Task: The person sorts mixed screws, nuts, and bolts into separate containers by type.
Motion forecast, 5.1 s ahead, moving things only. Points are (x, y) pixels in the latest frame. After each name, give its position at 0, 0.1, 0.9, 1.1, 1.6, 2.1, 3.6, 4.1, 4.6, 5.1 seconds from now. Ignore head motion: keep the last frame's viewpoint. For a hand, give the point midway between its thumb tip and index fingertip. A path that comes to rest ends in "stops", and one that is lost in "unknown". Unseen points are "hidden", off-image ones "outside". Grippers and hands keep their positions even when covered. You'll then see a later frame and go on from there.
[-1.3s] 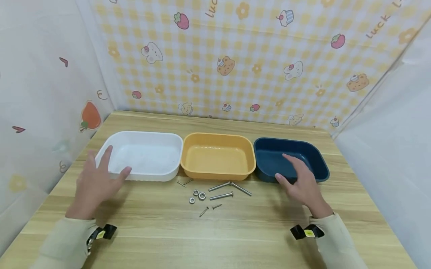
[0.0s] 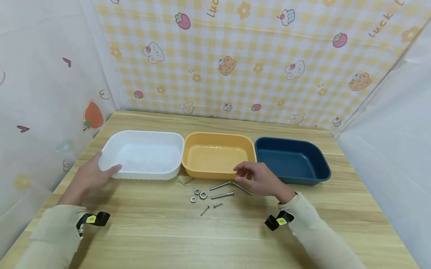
long silver bolt: (223, 195) (223, 195) (223, 195) (222, 196) (222, 195) (219, 194) (212, 183) (206, 177) (201, 168) (196, 162)
right hand: (233, 177) (231, 178) (222, 195) (221, 199) (220, 199) (220, 196) (212, 186) (205, 179) (199, 170) (193, 164)

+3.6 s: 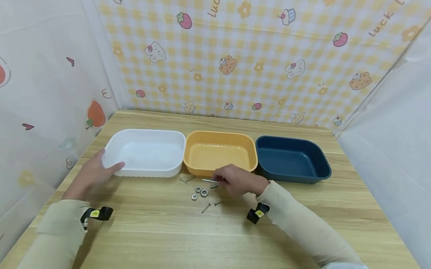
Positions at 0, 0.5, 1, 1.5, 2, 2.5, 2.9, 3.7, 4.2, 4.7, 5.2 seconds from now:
long silver bolt: (213, 181) (207, 175) (202, 166) (197, 160) (190, 156) (183, 153) (177, 149) (166, 144) (158, 143) (154, 145) (156, 149)
right hand: (213, 184) (206, 177) (200, 168) (194, 162) (187, 158) (180, 154) (174, 152) (162, 147) (152, 145) (148, 147) (150, 151)

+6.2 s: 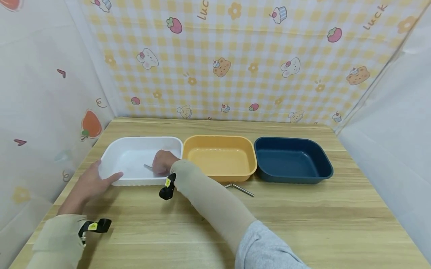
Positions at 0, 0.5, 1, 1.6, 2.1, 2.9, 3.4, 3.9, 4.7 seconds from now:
long silver bolt: (150, 168) (150, 169) (149, 169) (143, 174) stops
right hand: (154, 171) (152, 170) (150, 170) (144, 160) (159, 155) (204, 166) (223, 180) (234, 194) (242, 192)

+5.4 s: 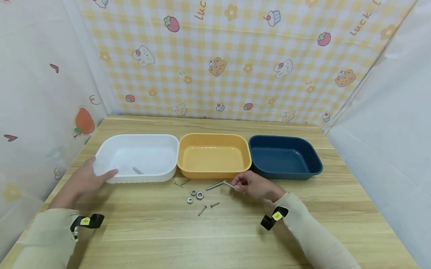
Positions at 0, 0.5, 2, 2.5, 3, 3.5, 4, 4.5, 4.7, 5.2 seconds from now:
long silver bolt: (232, 186) (231, 181) (193, 161) (178, 156) (169, 149) (160, 144) (150, 150) (152, 159) stops
left hand: (102, 162) (109, 160) (108, 168) stops
right hand: (232, 190) (227, 183) (187, 160) (172, 155) (163, 147) (154, 144) (144, 151) (148, 163) (151, 163) (153, 165)

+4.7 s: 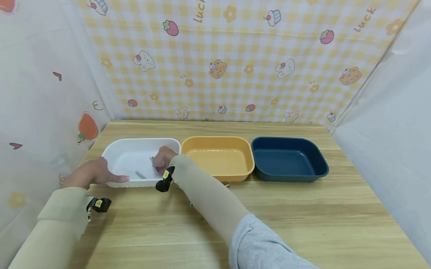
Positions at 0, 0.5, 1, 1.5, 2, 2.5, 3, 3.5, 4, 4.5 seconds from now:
long silver bolt: (154, 164) (154, 165) (152, 169) (142, 174) stops
long silver bolt: (226, 185) (226, 185) (226, 185) (226, 185) (226, 185) (226, 185) (210, 192) (212, 199) (208, 201) (194, 196)
right hand: (153, 167) (155, 169) (153, 165) (146, 156) (173, 161) (200, 182) (208, 199) (212, 202) (210, 201) (196, 192)

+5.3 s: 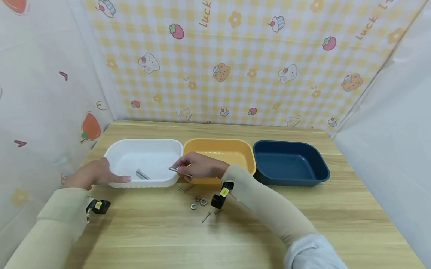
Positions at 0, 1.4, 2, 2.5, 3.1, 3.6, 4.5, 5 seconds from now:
long silver bolt: (179, 172) (153, 159) (154, 162) hidden hidden (157, 166) (152, 169) (152, 169)
right hand: (171, 172) (145, 161) (154, 166) (153, 169) (156, 170) (157, 169) (152, 149) (175, 143)

